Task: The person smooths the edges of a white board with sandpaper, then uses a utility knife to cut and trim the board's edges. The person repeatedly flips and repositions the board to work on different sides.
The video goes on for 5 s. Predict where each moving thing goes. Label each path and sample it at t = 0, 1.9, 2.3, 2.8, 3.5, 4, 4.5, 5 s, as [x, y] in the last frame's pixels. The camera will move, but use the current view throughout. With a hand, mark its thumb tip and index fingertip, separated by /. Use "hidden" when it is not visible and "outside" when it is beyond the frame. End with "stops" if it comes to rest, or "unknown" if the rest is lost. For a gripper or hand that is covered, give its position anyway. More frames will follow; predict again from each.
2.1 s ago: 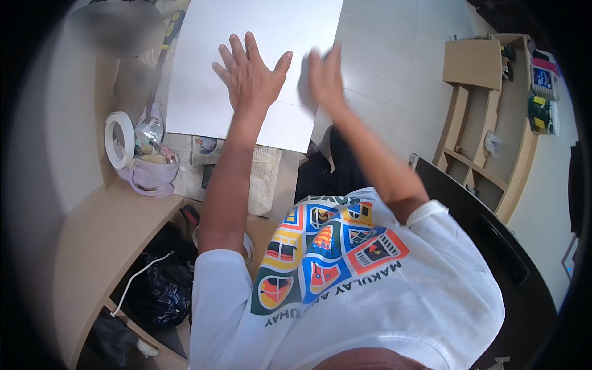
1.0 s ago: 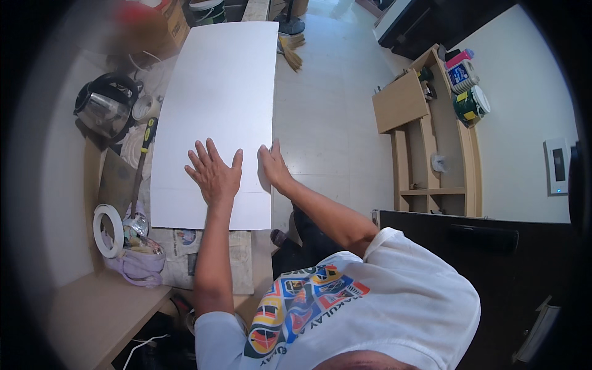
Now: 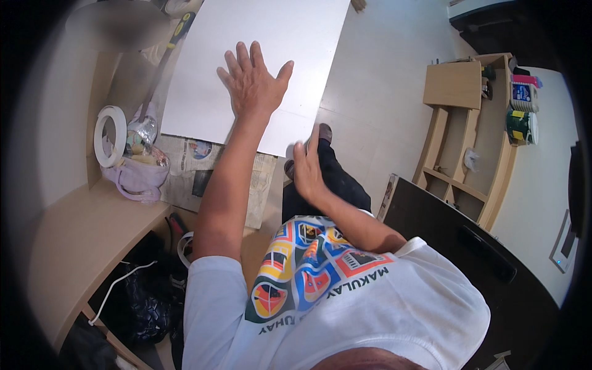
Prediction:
folded gray sandpaper: hidden hidden [320, 59] [338, 138] [352, 156] [310, 141] [282, 173] [311, 124]
right hand: [297, 141]/[315, 121] [297, 128]/[319, 110] [317, 56]/[329, 56] [335, 148]/[331, 142] [354, 158]/[353, 144] [311, 133]/[306, 130] [276, 169]/[290, 139] [318, 110]/[306, 109]

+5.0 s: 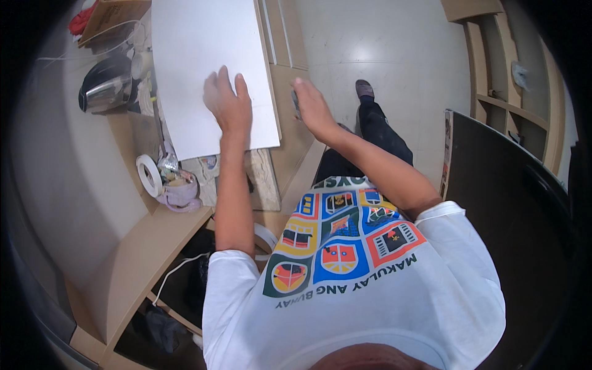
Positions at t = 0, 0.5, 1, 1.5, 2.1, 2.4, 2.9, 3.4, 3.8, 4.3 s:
folded gray sandpaper: [296, 102] [272, 74] [265, 64] [251, 3] outside outside outside outside outside outside
left hand: [238, 76]/[221, 67] [218, 19]/[193, 24] [217, 26]/[191, 31] [219, 31]/[194, 31] [215, 33]/[191, 32] [216, 38]/[191, 37] unknown
right hand: [291, 87]/[288, 88] [270, 65]/[270, 57] [262, 47]/[266, 45] outside outside outside outside outside outside outside

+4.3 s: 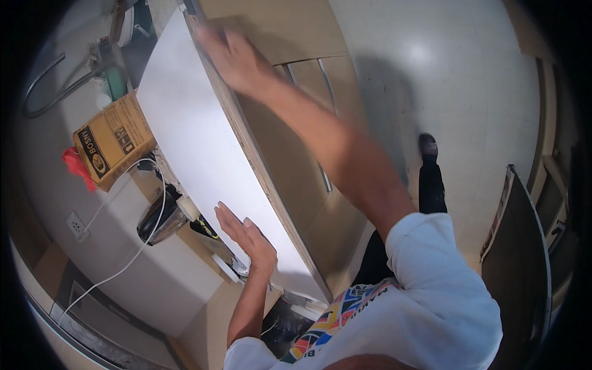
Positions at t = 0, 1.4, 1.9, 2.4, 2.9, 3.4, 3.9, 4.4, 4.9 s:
large white board: [204, 165] [204, 165] [241, 220] [193, 269] [183, 244] [175, 245] [178, 236] [174, 224] [208, 228]
folded gray sandpaper: [192, 18] [351, 269] [475, 213] [496, 207] [291, 210] [152, 269] [162, 266] [181, 260] [227, 244]
left hand: [245, 219]/[222, 204] [274, 204]/[236, 186] [310, 250]/[288, 238] [211, 326]/[179, 303] [196, 305]/[177, 289] [199, 307]/[184, 294] [206, 312]/[188, 298] [211, 314]/[194, 301] [277, 323]/[255, 312]
right hand: [197, 37]/[201, 52] [341, 282]/[343, 267] [463, 215]/[474, 202] [496, 198]/[500, 196] [285, 226]/[268, 206] [171, 293]/[161, 303] [120, 238]/[108, 255] [86, 189]/[69, 210] [165, 239]/[176, 227]

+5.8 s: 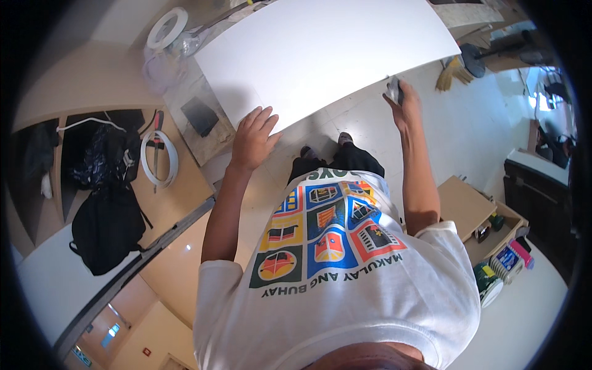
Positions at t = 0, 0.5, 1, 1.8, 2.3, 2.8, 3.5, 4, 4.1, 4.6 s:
large white board: [319, 51] [323, 51] [325, 51] [333, 44] stops
folded gray sandpaper: [394, 91] [381, 89] [419, 79] [350, 101] [217, 107] [192, 96] stops
long metal file with red and black handle: [155, 146] [155, 146] [155, 146] [155, 146] [155, 146] [158, 149] [131, 131] [246, 74] [290, 56] [375, 95]
left hand: [279, 132]/[278, 117] [242, 157]/[247, 158] [237, 135]/[250, 138] [227, 139]/[221, 137] [204, 128]/[199, 125] [170, 121]/[160, 115] [120, 131]/[106, 132] [264, 147]/[259, 140] [290, 149]/[295, 136] [364, 37]/[355, 7]
right hand: [402, 82]/[395, 80] [390, 82]/[382, 81] [425, 75]/[419, 73] [352, 90]/[348, 94] [231, 108]/[231, 104] [244, 99]/[244, 98] [253, 102]/[248, 106] [231, 73]/[225, 75] [284, 62]/[282, 51] [369, 92]/[378, 92]

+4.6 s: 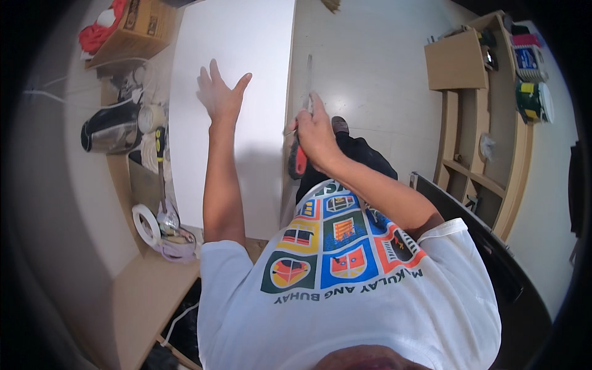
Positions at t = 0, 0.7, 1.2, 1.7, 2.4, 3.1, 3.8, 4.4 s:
large white board: [231, 106] [231, 106] [231, 106] [231, 106] [231, 106] [238, 95] [234, 109] [240, 105]
long metal file with red and black handle: [307, 111] [311, 107] [314, 105] [341, 78] [311, 51] [321, 59] [193, 141] [223, 92]
right hand: [301, 113]/[307, 98] [305, 111]/[319, 94] [307, 109]/[322, 90] [324, 76]/[327, 83] [295, 55]/[301, 57] [306, 56]/[307, 67] [198, 154]/[197, 149] [240, 104]/[240, 99]

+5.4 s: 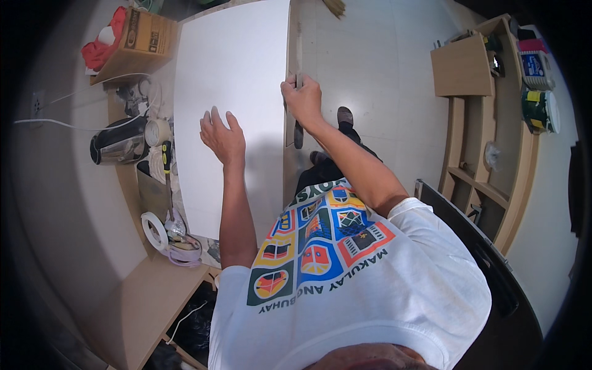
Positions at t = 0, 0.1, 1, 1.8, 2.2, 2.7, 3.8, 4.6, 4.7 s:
long metal file with red and black handle: [299, 85] [300, 83] [304, 66] [301, 69] [314, 87] [292, 79] [298, 100] [295, 28] [295, 30]
left hand: [228, 114]/[213, 109] [228, 115]/[214, 109] [232, 112]/[215, 106] [231, 112]/[215, 106] [230, 112]/[214, 106] [226, 114]/[212, 108] [227, 112]/[212, 107] [226, 124]/[211, 119] [225, 126]/[211, 120]
right hand: [284, 84]/[289, 84] [285, 81]/[289, 81] [290, 66]/[293, 69] [287, 65]/[295, 71] [304, 82]/[305, 85] [278, 82]/[287, 84] [282, 103]/[286, 102] [280, 25]/[287, 26] [281, 28]/[288, 29]

